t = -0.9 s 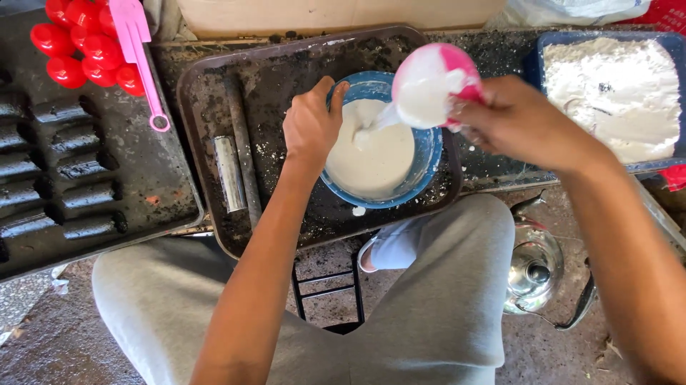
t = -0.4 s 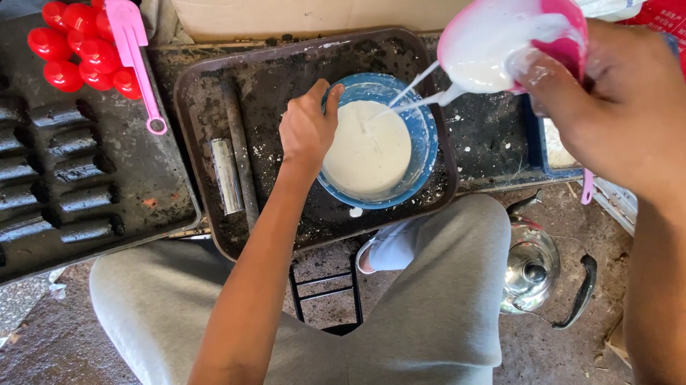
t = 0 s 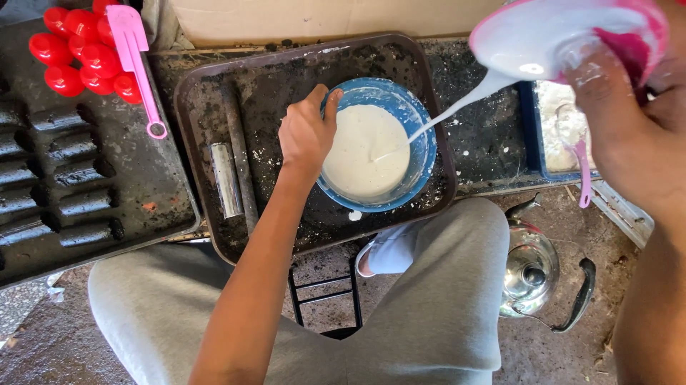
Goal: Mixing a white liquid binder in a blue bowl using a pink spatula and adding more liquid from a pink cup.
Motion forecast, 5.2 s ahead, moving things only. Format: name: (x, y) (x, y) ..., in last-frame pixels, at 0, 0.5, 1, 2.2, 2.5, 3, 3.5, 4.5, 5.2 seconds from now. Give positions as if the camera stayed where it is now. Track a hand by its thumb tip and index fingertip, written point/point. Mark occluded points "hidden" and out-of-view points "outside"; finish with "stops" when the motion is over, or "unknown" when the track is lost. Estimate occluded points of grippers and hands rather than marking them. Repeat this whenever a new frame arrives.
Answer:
pink plastic scoop: (568, 38) (568, 30) (394, 115) (366, 185) (390, 168) (379, 110) (339, 160) (407, 113) (389, 96)
round blue bowl: (373, 144) (372, 144) (368, 142) (374, 142) (371, 140) (366, 138) (369, 143) (373, 131) (370, 124)
left hand: (337, 94)/(325, 95) (336, 94)/(324, 94) (340, 94)/(327, 92) (338, 92)/(325, 91) (336, 93)/(323, 88) (330, 85)/(323, 86) (334, 86)/(320, 104) (316, 116)/(312, 111) (329, 132)/(315, 128)
right hand: (582, 44)/(570, 26) (613, 85)/(594, 62) (419, 133)/(422, 125) (401, 178)/(382, 177) (436, 162)/(424, 160) (397, 132)/(403, 133) (372, 160)/(365, 162) (448, 120)/(449, 121) (400, 119)/(410, 120)

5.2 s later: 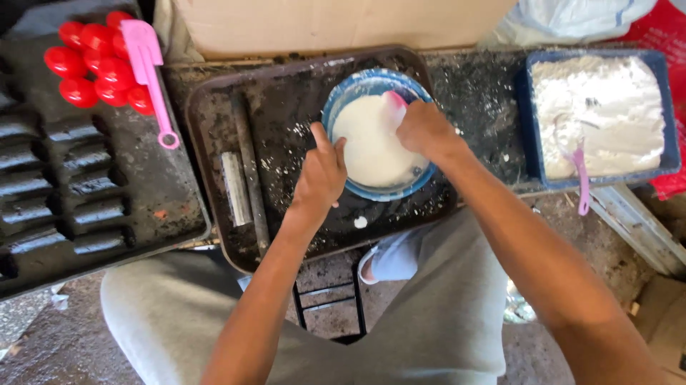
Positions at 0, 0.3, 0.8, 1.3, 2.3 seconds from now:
pink plastic scoop: (394, 107) (375, 110) (339, 155) (387, 179) (362, 112)
round blue bowl: (378, 135) (381, 136) (367, 145) (373, 145) (363, 143)
left hand: (339, 142)/(325, 138) (337, 136)/(327, 134) (318, 113)/(311, 106) (328, 115)/(320, 108) (316, 92)/(320, 110)
right hand: (406, 129)/(414, 130) (381, 128)/(391, 133) (357, 156)/(363, 156) (432, 181)/(408, 172) (380, 132)/(388, 130)

